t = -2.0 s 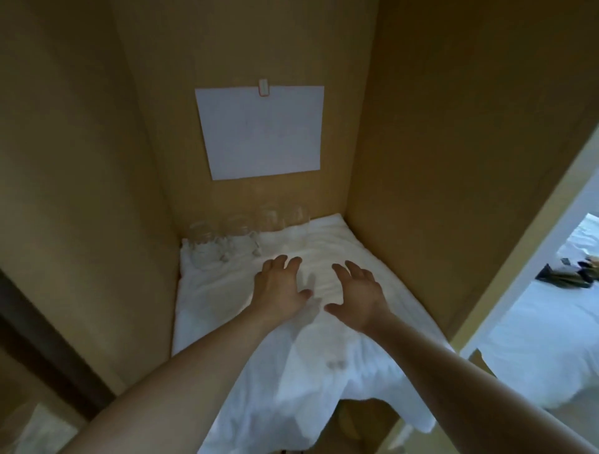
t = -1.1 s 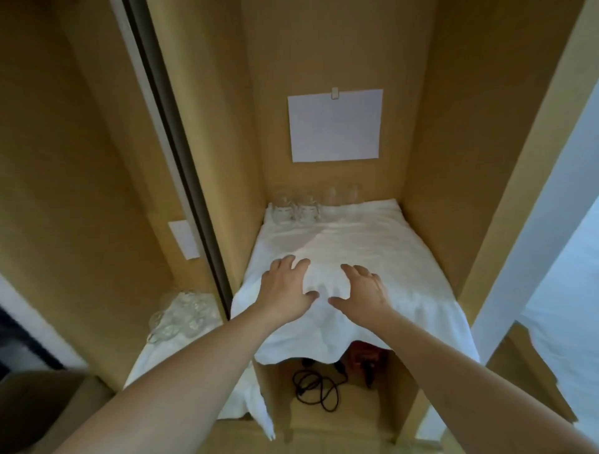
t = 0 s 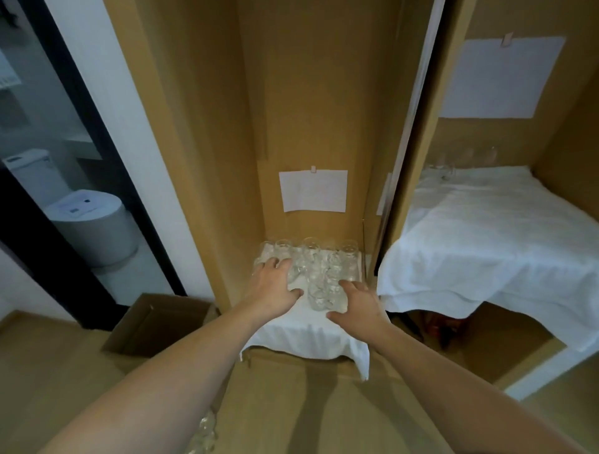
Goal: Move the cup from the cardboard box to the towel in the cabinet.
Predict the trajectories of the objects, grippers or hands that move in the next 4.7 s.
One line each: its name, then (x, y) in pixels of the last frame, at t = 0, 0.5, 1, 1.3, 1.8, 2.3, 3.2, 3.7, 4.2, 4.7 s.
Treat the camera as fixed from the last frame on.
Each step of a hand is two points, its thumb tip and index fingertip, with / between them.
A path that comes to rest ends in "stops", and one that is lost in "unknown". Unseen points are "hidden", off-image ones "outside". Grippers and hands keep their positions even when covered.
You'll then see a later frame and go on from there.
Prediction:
dimpled glass mug: (321, 294) (321, 294) (321, 294) (321, 294) (321, 294) (320, 295) (296, 261) (259, 199) (233, 179) (274, 197)
tall clear glass tumbler: hidden (343, 294) (343, 294) (343, 294) (343, 294) (344, 293) (328, 274) (306, 204) (300, 173) (375, 205)
left hand: (303, 287)/(291, 257) (293, 287)/(281, 264) (308, 276)/(296, 258) (311, 281)/(300, 265) (314, 293)/(302, 276) (320, 306)/(313, 280) (299, 272)/(289, 251) (275, 207)/(247, 192) (252, 180)/(219, 160) (298, 185)/(269, 163)
right hand: (326, 310)/(341, 277) (320, 303)/(332, 281) (331, 295)/(343, 280) (333, 300)/(345, 289) (335, 307)/(355, 300) (333, 304)/(352, 293) (316, 285)/(333, 278) (294, 214)/(309, 206) (286, 181)/(309, 167) (357, 203)/(391, 189)

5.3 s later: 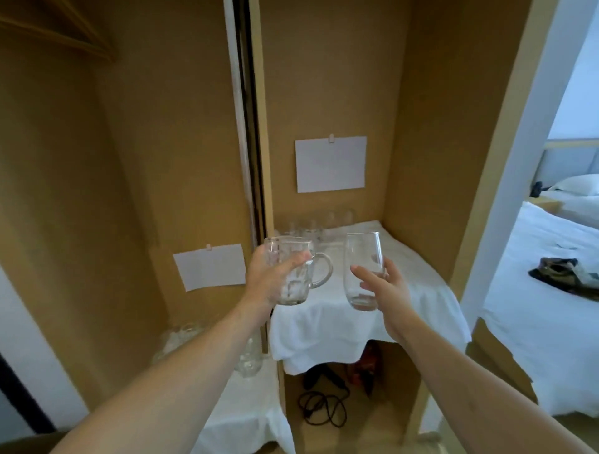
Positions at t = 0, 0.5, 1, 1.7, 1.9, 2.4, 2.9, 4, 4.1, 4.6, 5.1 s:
dimpled glass mug: (291, 271) (347, 276) (349, 247) (336, 222) (338, 219) (340, 210) (337, 210) (312, 234) (308, 237) (305, 245) (304, 242)
tall clear glass tumbler: (364, 271) (408, 274) (400, 259) (393, 239) (391, 232) (376, 217) (368, 215) stops
left hand: (312, 255)/(290, 249) (365, 258)/(335, 254) (365, 231)/(342, 231) (346, 209)/(329, 216) (348, 205)/(328, 212) (351, 202)/(333, 204) (347, 204)/(326, 208) (326, 221)/(295, 229) (326, 230)/(298, 231) (323, 251)/(304, 243) (315, 238)/(307, 237)
right hand: (352, 267)/(370, 257) (407, 264)/(408, 269) (400, 250)/(396, 262) (372, 240)/(393, 234) (372, 238)/(386, 224) (372, 224)/(372, 215) (366, 218)/(361, 206) (340, 231)/(338, 219) (339, 232)/(337, 219) (335, 238)/(333, 226) (333, 238)/(331, 228)

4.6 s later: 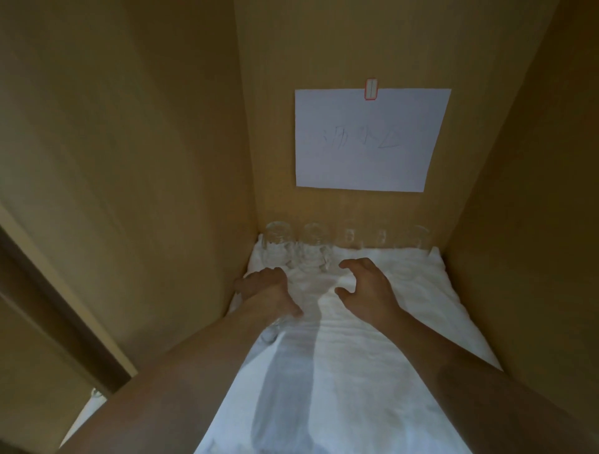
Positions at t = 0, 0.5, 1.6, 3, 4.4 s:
dimpled glass mug: (268, 304) (274, 291) (275, 267) (210, 348) hidden
left hand: (304, 315)/(278, 288) (302, 280)/(291, 274) (294, 252)/(268, 244) outside (20, 424)/(16, 398)
right hand: (336, 289)/(340, 264) (334, 286)/(337, 264) (327, 277)/(328, 257) outside (60, 429)/(78, 402)

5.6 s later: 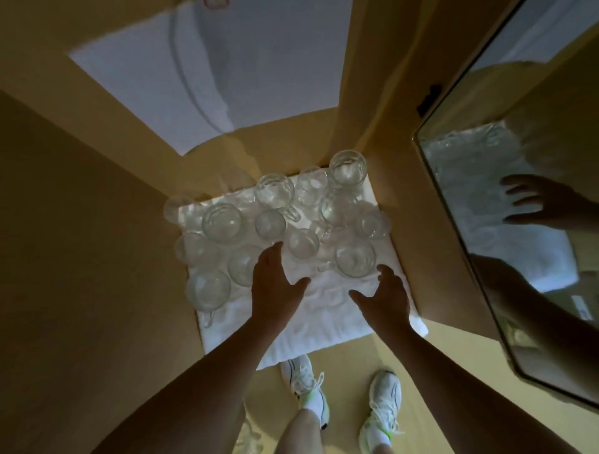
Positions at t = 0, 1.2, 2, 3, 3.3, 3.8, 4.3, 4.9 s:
tall clear glass tumbler: (302, 243) (285, 271) hidden hidden hidden hidden hidden hidden
dimpled glass mug: (355, 256) (363, 281) hidden hidden hidden hidden hidden hidden
left hand: (309, 278)/(278, 242) (312, 289)/(271, 262) unknown
right hand: (348, 292)/(379, 267) (341, 307)/(376, 269) unknown

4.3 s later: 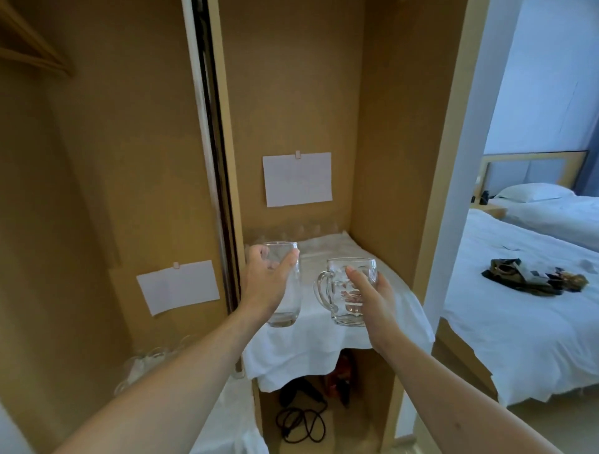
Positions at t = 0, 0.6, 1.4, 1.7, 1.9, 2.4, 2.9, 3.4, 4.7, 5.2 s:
tall clear glass tumbler: (282, 284) (299, 288) (290, 262) (288, 257) (283, 254) (275, 252) (273, 252) (270, 251) (335, 231) (307, 236)
dimpled glass mug: (352, 291) (361, 293) (339, 264) (328, 257) (322, 255) (311, 255) (288, 252) stops
left hand: (296, 249)/(271, 249) (320, 257)/(291, 256) (306, 241)/(286, 242) (299, 237)/(279, 238) (293, 235)/(276, 238) (287, 233)/(269, 238) (284, 235)/(268, 238) (281, 233)/(262, 238) (299, 232)/(288, 227) (292, 242)/(279, 236)
right hand: (346, 270)/(350, 273) (352, 273)/(358, 277) (334, 250)/(328, 258) (322, 253)/(322, 252) (318, 255)/(319, 246) (306, 255)/(305, 240) (289, 253)/(282, 236) (282, 253)/(277, 235) (321, 228)/(333, 221) (310, 245)/(302, 227)

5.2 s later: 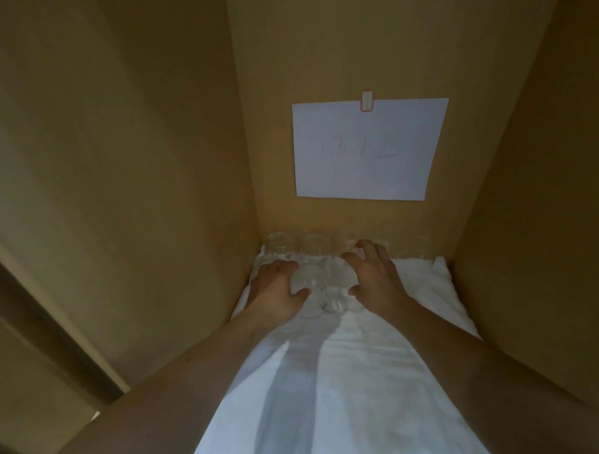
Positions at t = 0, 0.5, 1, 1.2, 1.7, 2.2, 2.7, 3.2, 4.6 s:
left hand: (309, 286)/(295, 262) (304, 286)/(290, 259) (300, 298)/(290, 266) (296, 317)/(290, 282) (288, 367)/(285, 321) outside/(277, 431) outside outside (43, 403)/(46, 388)
right hand: (350, 290)/(344, 251) (340, 291)/(338, 246) (328, 312)/(338, 266) (321, 334)/(336, 287) (311, 390)/(332, 336) outside/(350, 443) outside outside (79, 418)/(113, 392)

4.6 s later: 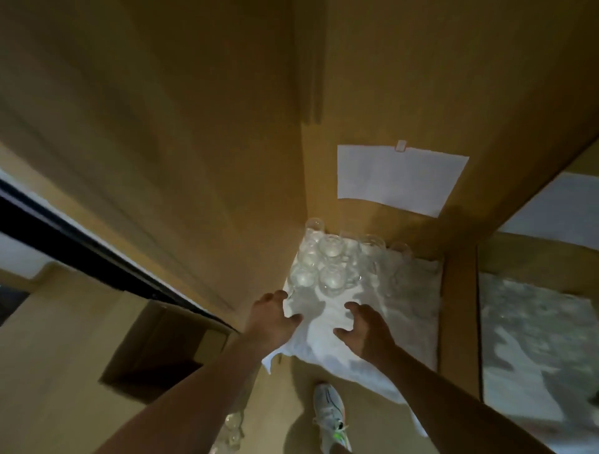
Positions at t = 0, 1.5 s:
left hand: (301, 312)/(286, 292) (304, 298)/(299, 300)
right hand: (332, 329)/(346, 304) (336, 301)/(342, 304)

